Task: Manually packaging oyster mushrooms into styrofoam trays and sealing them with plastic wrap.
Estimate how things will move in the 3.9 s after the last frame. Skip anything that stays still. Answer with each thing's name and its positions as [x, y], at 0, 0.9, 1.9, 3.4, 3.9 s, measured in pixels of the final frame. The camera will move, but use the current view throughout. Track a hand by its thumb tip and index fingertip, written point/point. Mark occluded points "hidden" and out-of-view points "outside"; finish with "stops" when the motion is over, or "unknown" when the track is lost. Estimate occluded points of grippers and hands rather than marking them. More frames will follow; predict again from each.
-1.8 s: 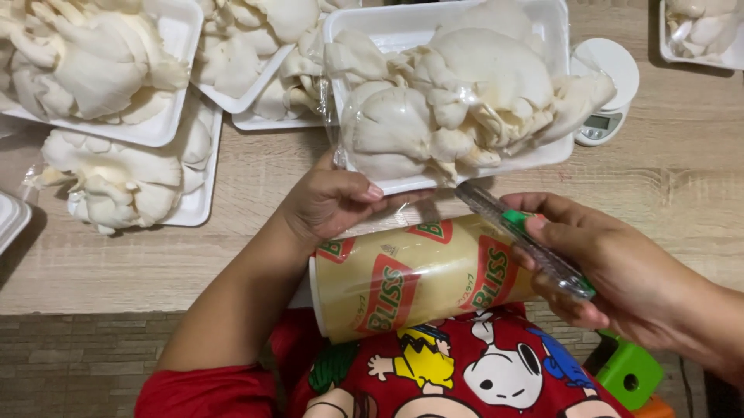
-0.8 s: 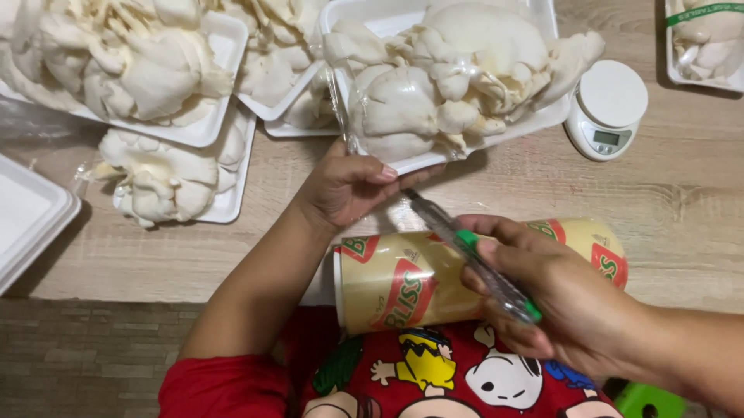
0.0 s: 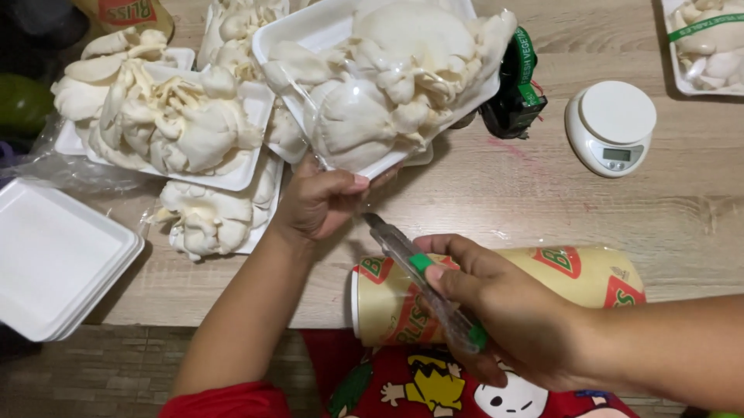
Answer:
foam tray of oyster mushrooms in plastic wrap: [379, 79] [348, 28] [437, 92] [437, 212] [404, 256]
utility knife with green slider: [425, 276] [506, 198] [556, 196] stops
left hand: [365, 184]/[366, 114] [282, 168]/[333, 98] [312, 192]/[335, 113] [248, 282]/[291, 222] [257, 280]/[330, 228]
right hand: [431, 272]/[411, 262] [518, 203]/[499, 194] [567, 172]/[591, 183] [566, 237]/[548, 200] [578, 248]/[528, 222]

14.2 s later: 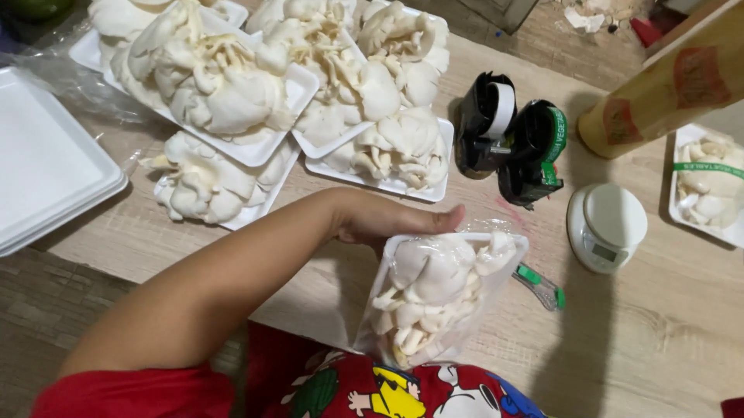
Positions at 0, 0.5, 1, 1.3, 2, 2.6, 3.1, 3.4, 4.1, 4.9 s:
foam tray of oyster mushrooms in plastic wrap: [436, 298] [445, 308] [459, 331] [483, 356] [494, 350] [503, 359] [492, 358] [476, 361] [463, 344] [458, 338]
left hand: [461, 209]/[464, 234] [417, 229]/[462, 261] [449, 264]/[485, 280] [495, 333]/[495, 307] [544, 298]/[530, 296] [553, 324]/[532, 312] [560, 342]/[551, 321] [568, 330]/[557, 314] [539, 259]/[522, 265] [510, 260]/[501, 266]

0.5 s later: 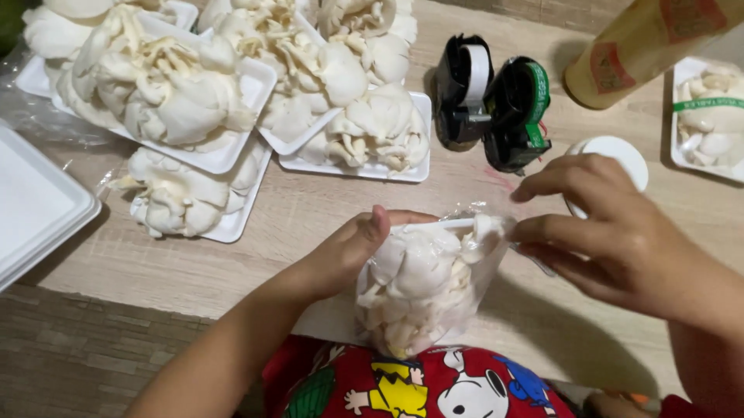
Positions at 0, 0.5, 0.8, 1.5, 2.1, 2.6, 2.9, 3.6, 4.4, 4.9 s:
foam tray of oyster mushrooms in plastic wrap: [428, 284] [439, 307] [462, 330] [478, 321] [490, 329] [482, 329] [467, 333] [457, 318] [452, 312] [443, 316]
left hand: [383, 208]/[445, 234] [413, 241]/[469, 250] [468, 306]/[474, 278] [519, 262]/[507, 261] [531, 288]/[512, 278] [542, 306]/[534, 284] [553, 292]/[540, 277] [522, 221]/[506, 229] [496, 226]/[488, 233] [474, 190]/[456, 182]
right hand: [525, 253]/[510, 229] [503, 286]/[501, 285] [520, 294]/[515, 309] [582, 319]/[548, 269] [590, 249]/[632, 268] [577, 263]/[606, 272] [564, 258]/[600, 265] [500, 246]/[524, 233] [502, 256]/[488, 260] [481, 238]/[474, 262]

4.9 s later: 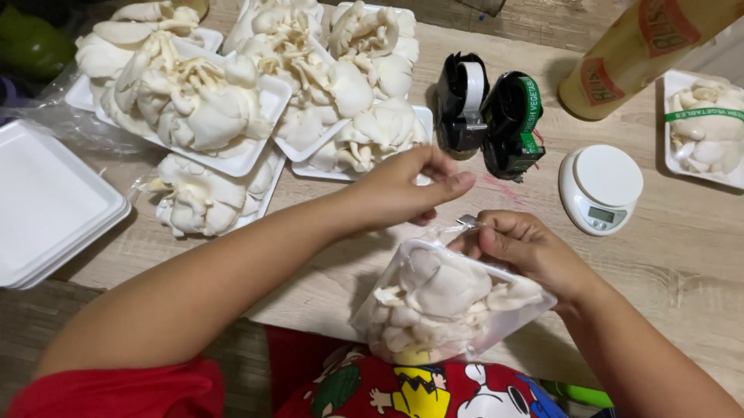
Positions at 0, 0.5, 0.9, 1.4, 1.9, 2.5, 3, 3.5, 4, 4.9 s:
foam tray of oyster mushrooms in plastic wrap: [444, 304] [449, 309] [446, 304] [437, 297] [436, 290] [426, 277] [431, 275] [432, 274] [430, 280] [421, 279]
left hand: [469, 183]/[455, 180] [468, 216]/[451, 226] [439, 218]/[435, 229] [420, 228]/[421, 235] [402, 204]/[452, 222] [391, 185]/[416, 204] [402, 205]/[407, 200] [402, 194]/[402, 194] [406, 188]/[408, 187] [397, 195]/[416, 213]
right hand: [478, 230]/[473, 255] [475, 236]/[472, 259] [463, 237]/[467, 254] [464, 242]/[452, 247] [487, 226]/[469, 222] [506, 224]/[485, 212] [516, 226]/[494, 218] [515, 228]/[495, 220] [511, 229]/[491, 223] [512, 224]/[488, 218]

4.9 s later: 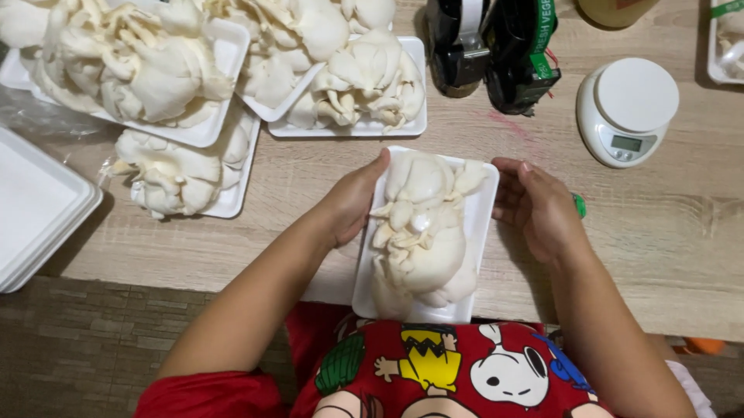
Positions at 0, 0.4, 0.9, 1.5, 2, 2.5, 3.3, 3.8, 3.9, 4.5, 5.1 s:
foam tray of oyster mushrooms in plastic wrap: [425, 237] [434, 202] [451, 205] [456, 211] stops
black dispenser with clear tape: [458, 41] [458, 41] [458, 41] [458, 41] [454, 20] [457, 22] [464, 23] [462, 24] [458, 23] [460, 25] [463, 14]
black dispenser with green printed tape: [521, 52] [521, 52] [521, 52] [521, 52] [521, 52] [531, 5] [533, 26] stops
left hand: [388, 150]/[413, 166] [400, 122]/[404, 126] [549, 262]/[531, 213] [404, 180]/[384, 142] [471, 69]/[447, 39] [469, 78]/[462, 63] [471, 76]/[467, 77] [467, 68]/[462, 56] [461, 61]/[461, 68] [487, 56]/[486, 70] [475, 69]/[469, 78]
right hand: [521, 167]/[494, 163] [553, 184]/[528, 175] [543, 182]/[500, 186] [547, 218]/[557, 174] [511, 105]/[504, 109] [497, 45]/[498, 49] [538, 128]/[535, 134] [551, 198]/[544, 203] [551, 197]/[545, 202] [552, 192]/[542, 196] [553, 183]/[544, 191]

